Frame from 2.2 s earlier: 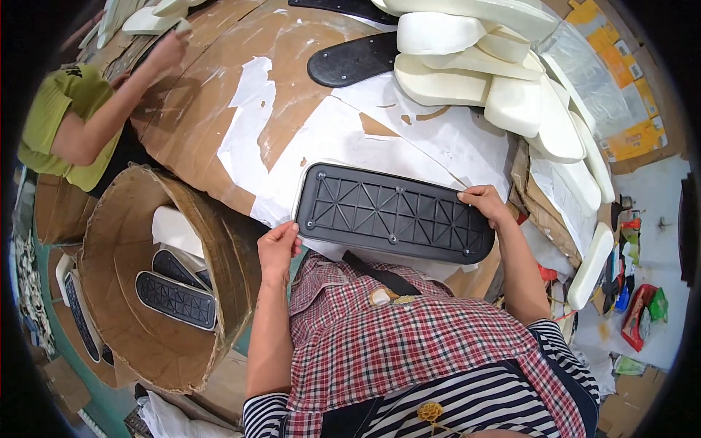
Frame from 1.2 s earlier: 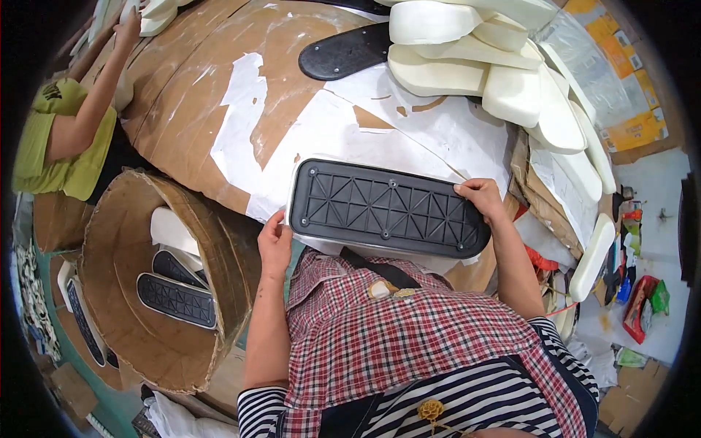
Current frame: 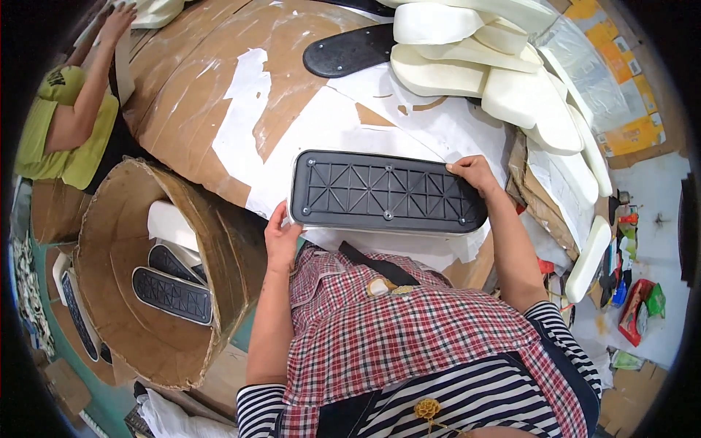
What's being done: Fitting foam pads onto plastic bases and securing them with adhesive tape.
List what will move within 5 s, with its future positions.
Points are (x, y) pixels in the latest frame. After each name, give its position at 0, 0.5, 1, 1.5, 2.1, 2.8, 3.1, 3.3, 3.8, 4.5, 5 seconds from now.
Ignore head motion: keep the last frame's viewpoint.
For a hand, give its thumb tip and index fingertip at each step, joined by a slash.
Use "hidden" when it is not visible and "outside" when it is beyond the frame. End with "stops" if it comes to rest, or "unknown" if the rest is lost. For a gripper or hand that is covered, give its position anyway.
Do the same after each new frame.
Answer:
black ribbed plastic base: (387, 193) (378, 196) (344, 182) (339, 178) (350, 174) (125, 246) (159, 252) stops
white foam pad: (381, 232) (377, 232) (359, 217) (340, 205) (350, 208) (149, 224) (156, 251) hidden hidden hidden hidden
black ribbed plastic base: (348, 51) (348, 51) (348, 51) (348, 51) (348, 51) (348, 51) (348, 51) (348, 51) (360, 21) outside (416, 126)
white foam pad: (438, 77) (438, 77) (438, 77) (438, 77) (438, 77) (438, 77) (438, 77) (441, 78) (449, 86) (430, 169) (480, 124)
left hand: (300, 223)/(288, 200) (294, 215)/(280, 199) (298, 167)/(288, 142) (417, 202)/(428, 178) (283, 197)/(282, 200) (140, 270)/(150, 251) (192, 182)/(201, 176) (266, 105)/(272, 104) (315, 28)/(323, 36) (209, 28)/(200, 30) (408, 232)/(424, 216)
right hand: (448, 168)/(452, 172) (448, 166)/(452, 166) (452, 209)/(448, 205) (438, 209)/(432, 202) (444, 174)/(441, 168) (431, 119)/(422, 122) (432, 91)/(424, 96) (430, 96)/(424, 101) (435, 98)/(431, 99) (448, 246)/(443, 231) (443, 130)/(421, 110)

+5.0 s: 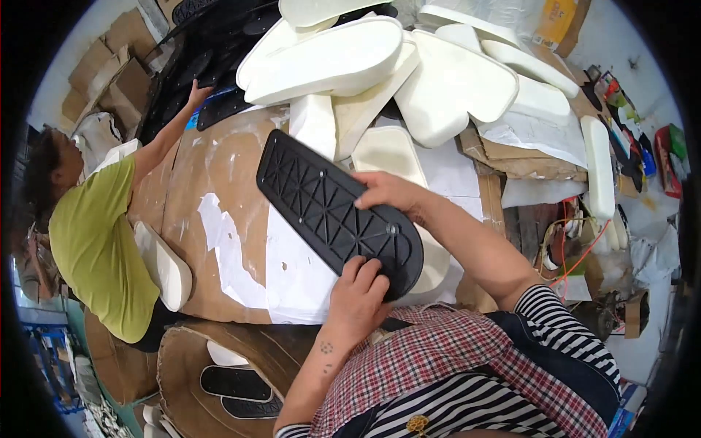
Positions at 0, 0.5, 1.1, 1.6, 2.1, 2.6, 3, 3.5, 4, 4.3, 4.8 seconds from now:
black ribbed plastic base: (337, 214) (485, 109) (407, 204) (371, 261) (360, 269) (356, 271) (355, 273) (354, 271) stops
white foam pad: (391, 164) (398, 209) (332, 265) (354, 309) (349, 311) (351, 309) (351, 311) (353, 308) stops
left hand: (383, 299)/(383, 285) (365, 210)/(356, 209) (342, 286)/(335, 281) (311, 315)/(319, 317) (303, 311)/(310, 315) (303, 312)/(310, 315) (303, 314)/(309, 317) (301, 311)/(306, 315) (293, 311)/(280, 299) (291, 311)/(279, 296) (285, 308)/(280, 296)
right hand: (359, 201)/(337, 190) (535, 155)/(525, 153) (475, 187)/(480, 193) (393, 224)/(408, 224) (371, 236)/(386, 235) (371, 236)/(387, 235) (370, 237)/(386, 236) (369, 237)/(384, 235) stops

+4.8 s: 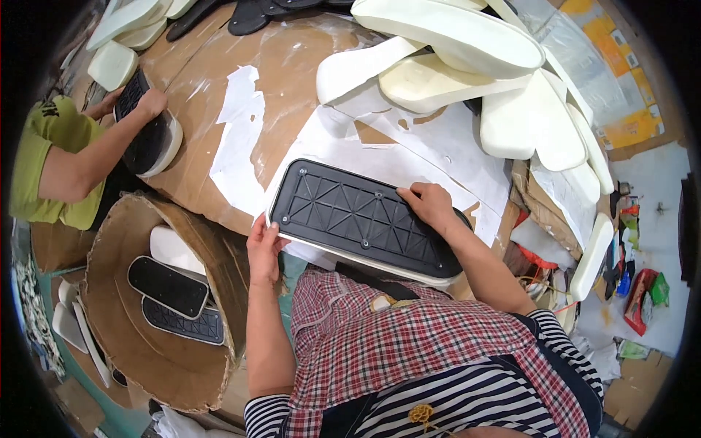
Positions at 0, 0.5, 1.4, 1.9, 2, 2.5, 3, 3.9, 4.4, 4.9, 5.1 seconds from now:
black ribbed plastic base: (365, 218) (334, 214) (362, 207) (354, 217) (355, 217) (358, 222) (358, 220) (354, 220) (337, 206) (264, 197) (149, 261)
white foam pad: (353, 255) (335, 257) (322, 250) (305, 266) (305, 265) (317, 264) (317, 262) (346, 260) (338, 242) (269, 245) (198, 233)
left hand: (274, 227)/(273, 210) (242, 227)/(236, 213) (406, 243)/(412, 230) (412, 253)/(430, 221) (412, 253)/(429, 223) (413, 262)/(431, 246) (412, 256)/(426, 241) (297, 213)/(288, 196) (272, 232)/(271, 227) (272, 239)/(266, 227) (166, 297)/(169, 280)
right hand: (400, 191)/(412, 198) (441, 189)/(443, 185) (426, 234)/(428, 210) (425, 237)/(424, 212) (425, 236)/(425, 211) (422, 228)/(421, 207) (425, 229)/(422, 209) (424, 221)/(413, 217) (438, 201)/(427, 207) (402, 186)/(390, 184) (347, 207)/(332, 193)

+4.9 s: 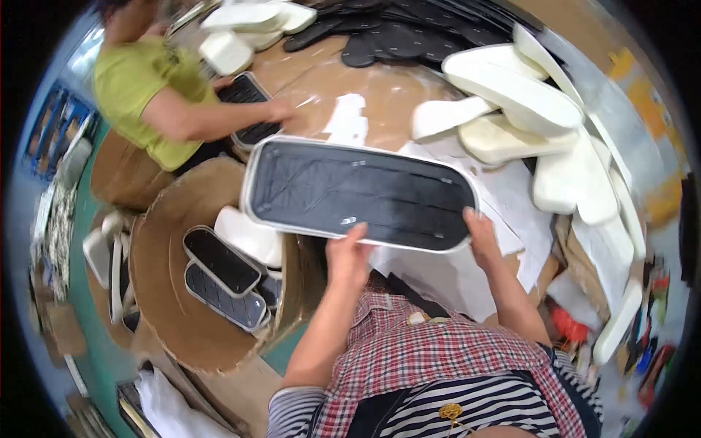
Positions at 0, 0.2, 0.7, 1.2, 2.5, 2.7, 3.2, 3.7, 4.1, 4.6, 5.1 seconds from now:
black ribbed plastic base: (359, 195) (239, 216) hidden hidden hidden hidden hidden hidden hidden (224, 275) (224, 275)
white foam pad: (350, 237) (292, 208) hidden hidden hidden hidden hidden hidden hidden (232, 264) (232, 264)
black ribbed plastic base: hidden hidden hidden hidden (528, 121) (543, 115) (521, 150) (504, 228) (489, 214) (561, 199) (441, 216)
white foam pad: (515, 93) (515, 93) (515, 93) (514, 102) (358, 20) (376, 15) outside (466, 207) (454, 218) (415, 216) (346, 172)
yellowish foam pad: (509, 140) (509, 140) (509, 140) (493, 149) (456, 146) stops
left hand: (359, 226)/(354, 220) (241, 251)/(248, 239) (330, 164)/(316, 152) (478, 126)/(479, 89) (340, 68)/(335, 70) (345, 39)/(341, 41) outside (395, 217)/(404, 214) (401, 180)/(399, 169) (324, 187)/(316, 179) (327, 182)/(333, 166)
right hand: (466, 212)/(456, 212) (424, 216)/(413, 206) (522, 216)/(516, 214) (523, 146)/(527, 155) (519, 139)/(529, 128) (530, 139)/(535, 130) (532, 176)/(531, 175) (521, 295)/(516, 290) (512, 249)/(511, 255) (595, 256)/(590, 261) (514, 216)/(517, 227)

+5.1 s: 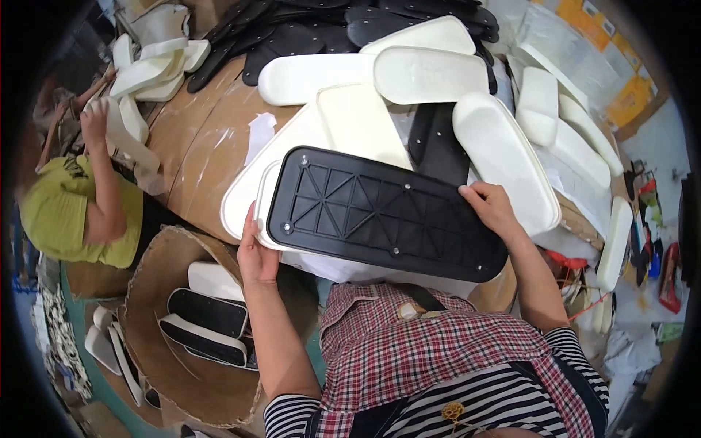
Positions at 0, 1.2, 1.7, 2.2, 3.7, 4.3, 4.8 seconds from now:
black ribbed plastic base: (383, 214) (363, 207) (362, 211) (351, 216) (377, 211) (364, 223) (326, 289)
white foam pad: (266, 208) (366, 253) (361, 255) (341, 256) (399, 254) (356, 265) (318, 327)
left hand: (255, 223)/(257, 202) (252, 210)/(262, 199) (267, 233)/(264, 210) (254, 209)/(240, 193) (432, 244)/(450, 192) (268, 234)/(279, 229) (294, 306)/(301, 287)
right hand: (464, 189)/(471, 198) (428, 174)/(441, 183) (421, 178)/(433, 181) (470, 241)/(464, 227) (448, 232)/(445, 209) (457, 231)/(444, 225) (418, 324)/(416, 295)

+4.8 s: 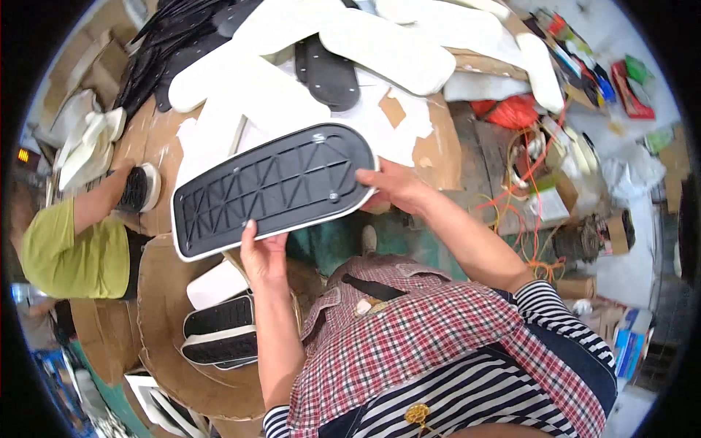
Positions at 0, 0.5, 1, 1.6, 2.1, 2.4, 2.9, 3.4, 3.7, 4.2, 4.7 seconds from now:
black ribbed plastic base: (272, 188) (227, 224) hidden hidden hidden hidden hidden hidden hidden hidden hidden
white foam pad: (283, 229) (273, 210) hidden hidden hidden hidden hidden hidden hidden hidden hidden
orange air hose: (531, 170) (531, 170) (531, 170) (543, 140) (557, 114) stops
roll of adhesive tape: hidden hidden hidden hidden (583, 65) (583, 65) (580, 63) (582, 53) (581, 37) (580, 30) (580, 27)
left hand: (255, 220)/(258, 208) (229, 258)/(234, 241) (285, 157)/(284, 155) (503, 84)/(494, 83) (499, 61)/(491, 63) (490, 55)/(482, 59) (505, 42)/(496, 42) (525, 35)/(520, 33) (561, 44)/(558, 38) (569, 45)/(566, 42) (569, 39)/(566, 35)
right hand: (358, 173)/(353, 162) (345, 243)/(330, 196) (516, 195)/(508, 191) (549, 163)/(544, 162) (560, 114)/(556, 114) (575, 104)/(572, 104) (578, 76)/(578, 73) (578, 62)/(576, 61) (576, 48)/(571, 47) (575, 42)/(575, 35) (575, 38)/(575, 37)

